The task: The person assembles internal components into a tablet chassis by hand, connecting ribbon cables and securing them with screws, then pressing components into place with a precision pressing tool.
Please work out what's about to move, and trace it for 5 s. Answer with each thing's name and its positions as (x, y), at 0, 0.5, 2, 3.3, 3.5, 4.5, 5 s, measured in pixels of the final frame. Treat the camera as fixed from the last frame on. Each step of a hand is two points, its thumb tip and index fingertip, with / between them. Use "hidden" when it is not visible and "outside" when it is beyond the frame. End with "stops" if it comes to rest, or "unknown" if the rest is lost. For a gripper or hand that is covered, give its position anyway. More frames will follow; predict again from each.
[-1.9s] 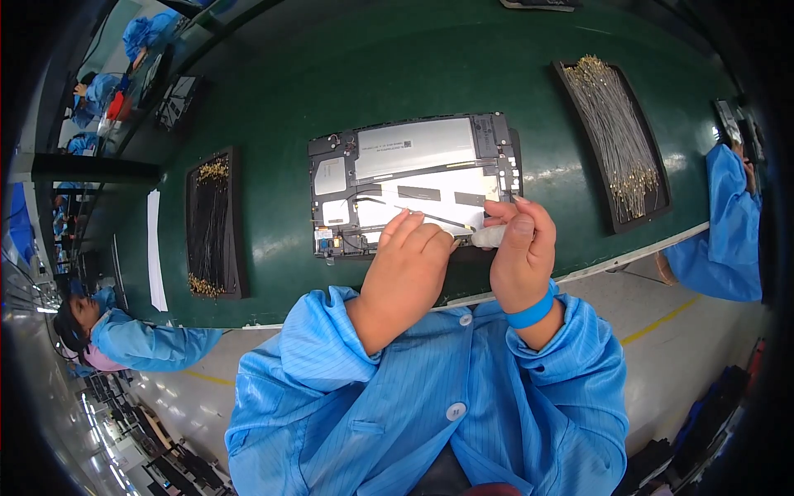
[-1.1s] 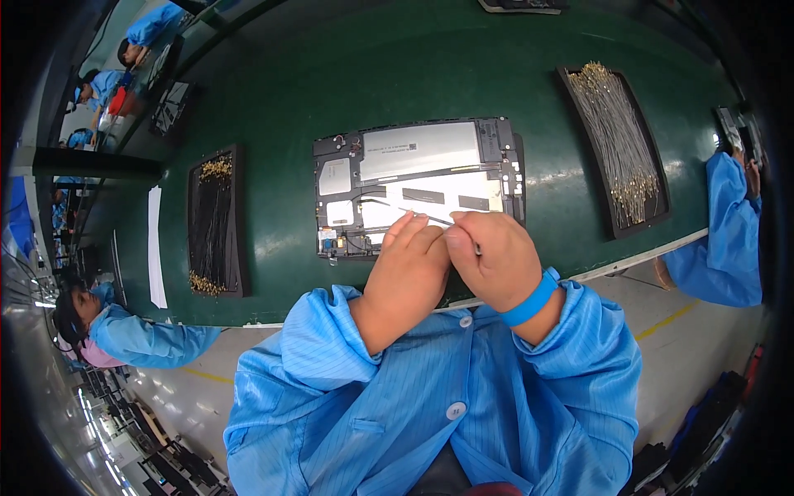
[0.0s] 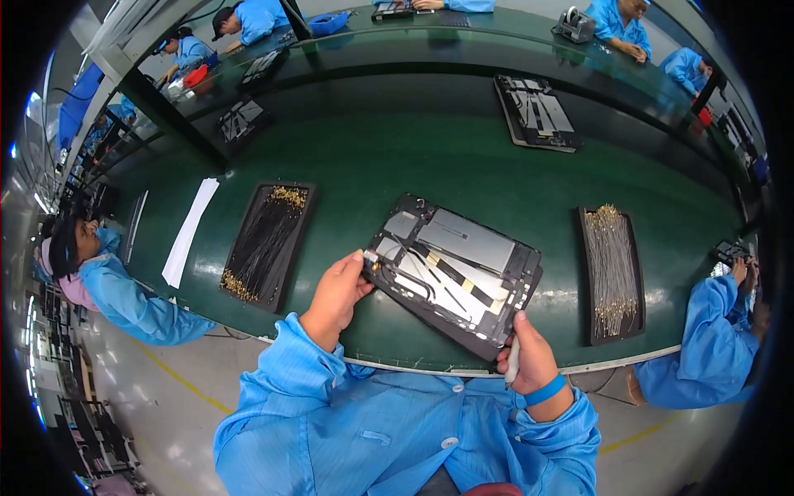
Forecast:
open tablet chassis on black foam tray: (453, 273) (443, 223) (255, 122) stops
small white pressing tool: (512, 360) (490, 300) (529, 339) hidden hidden hidden hidden
left hand: (359, 255)/(368, 252) (441, 273)/(453, 278) (390, 316)/(383, 301) (270, 318)/(258, 324) (275, 320)/(262, 324) (280, 316)/(266, 321) (286, 322)/(272, 326)
right hand: (522, 312)/(506, 330) (489, 301)/(479, 309) (520, 334)/(530, 324) (556, 322)/(562, 316) (557, 329)/(559, 322) (563, 329)/(570, 335) (571, 332)/(577, 334)

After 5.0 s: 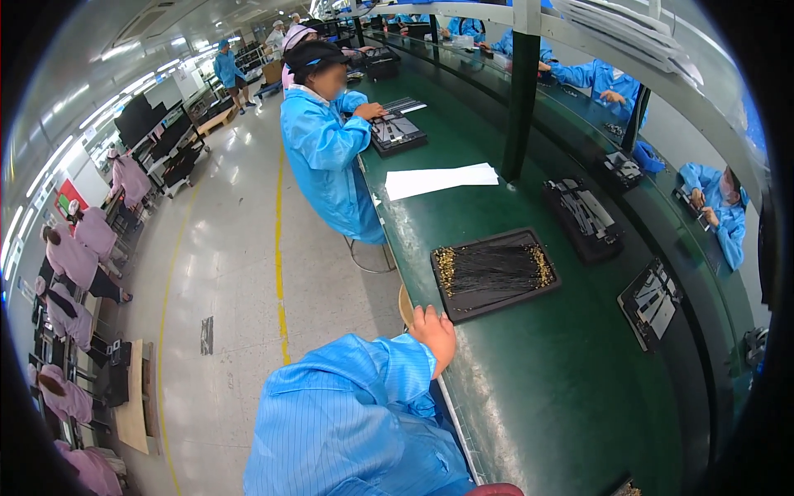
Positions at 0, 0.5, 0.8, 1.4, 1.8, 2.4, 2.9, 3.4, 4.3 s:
left hand: (443, 318)/(430, 308) (442, 326)/(430, 315) (440, 328)/(427, 317) (433, 332)/(422, 322) (434, 335)/(422, 324) (436, 340)/(426, 329) (439, 347)/(428, 336) (441, 349)/(430, 338) (446, 353)/(435, 341)

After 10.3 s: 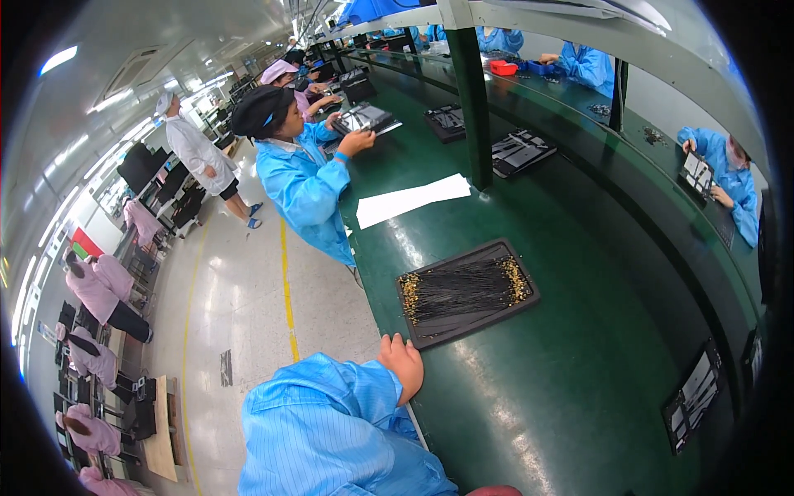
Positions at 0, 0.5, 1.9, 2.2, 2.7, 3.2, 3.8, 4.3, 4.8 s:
open tablet chassis on black foam tray: (692, 397) (692, 397) (692, 397) (692, 397) (692, 397) (692, 397) (692, 397) (692, 397) (680, 312)

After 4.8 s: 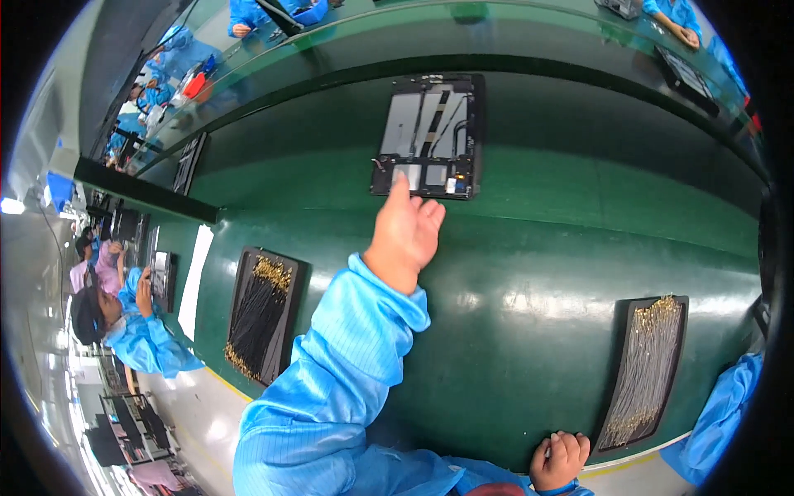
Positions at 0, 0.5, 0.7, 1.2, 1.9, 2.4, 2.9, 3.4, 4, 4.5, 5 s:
open tablet chassis on black foam tray: (429, 136) (433, 127) (411, 245) (423, 399) (428, 365) stops
small white pressing tool: hidden hidden hidden hidden (530, 447) (544, 444) (560, 435) hidden hidden (361, 457) (403, 476)
thin black cable with gold connectors: hidden hidden hidden hidden hidden (255, 290) (209, 280) (301, 418) (317, 410) (326, 420) (367, 447)
left hand: (404, 175)/(419, 185) (369, 163)/(384, 177) (282, 237)/(308, 227) (336, 326)/(342, 340) (252, 285)/(249, 286) (252, 295)/(254, 299) (212, 288)/(220, 284) (293, 411)/(289, 402) (301, 418)/(299, 410) (315, 427)/(316, 418) (348, 456)/(349, 449)
right hand: (550, 443)/(556, 437) (524, 452)/(532, 445) (515, 444)/(521, 436) (517, 437)/(527, 429) (530, 443)/(537, 441) (540, 440)/(551, 435) (555, 429)/(572, 416) (380, 418)/(394, 387) (332, 416)/(341, 413) (332, 424)/(350, 429) (381, 444)/(385, 445)

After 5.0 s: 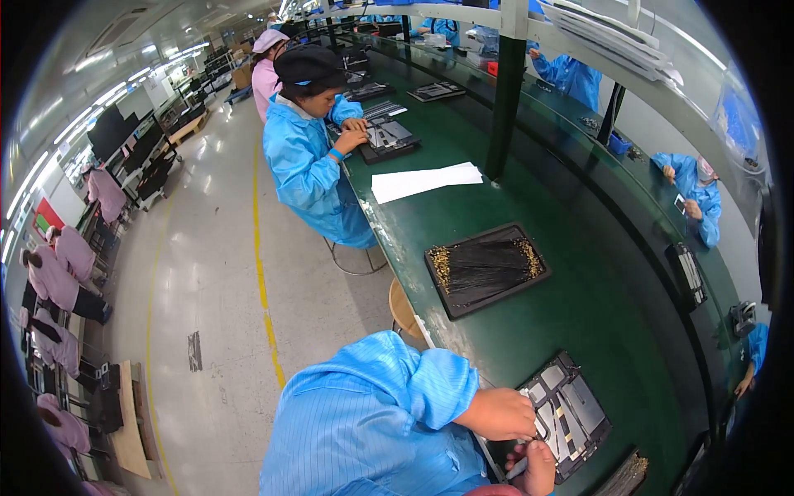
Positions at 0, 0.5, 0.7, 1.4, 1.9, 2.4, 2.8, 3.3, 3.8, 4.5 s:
small white pressing tool: (517, 469) (520, 468) (518, 468) hidden hidden hidden (510, 462) (515, 458) (544, 434) (539, 423)
thin black cable with gold connectors: (527, 436) (529, 439) (525, 428) (492, 395) (471, 373) (466, 375) (466, 374) (474, 363) (479, 378) (484, 380)
right hand: (535, 440)/(520, 443) (539, 441)/(525, 440) (535, 442)/(522, 442) (532, 434)/(518, 442) (519, 447)/(523, 446) (520, 450)/(521, 450) (524, 447)/(528, 440) (545, 443)/(550, 432) (568, 434)/(574, 425) (551, 423)/(563, 417)

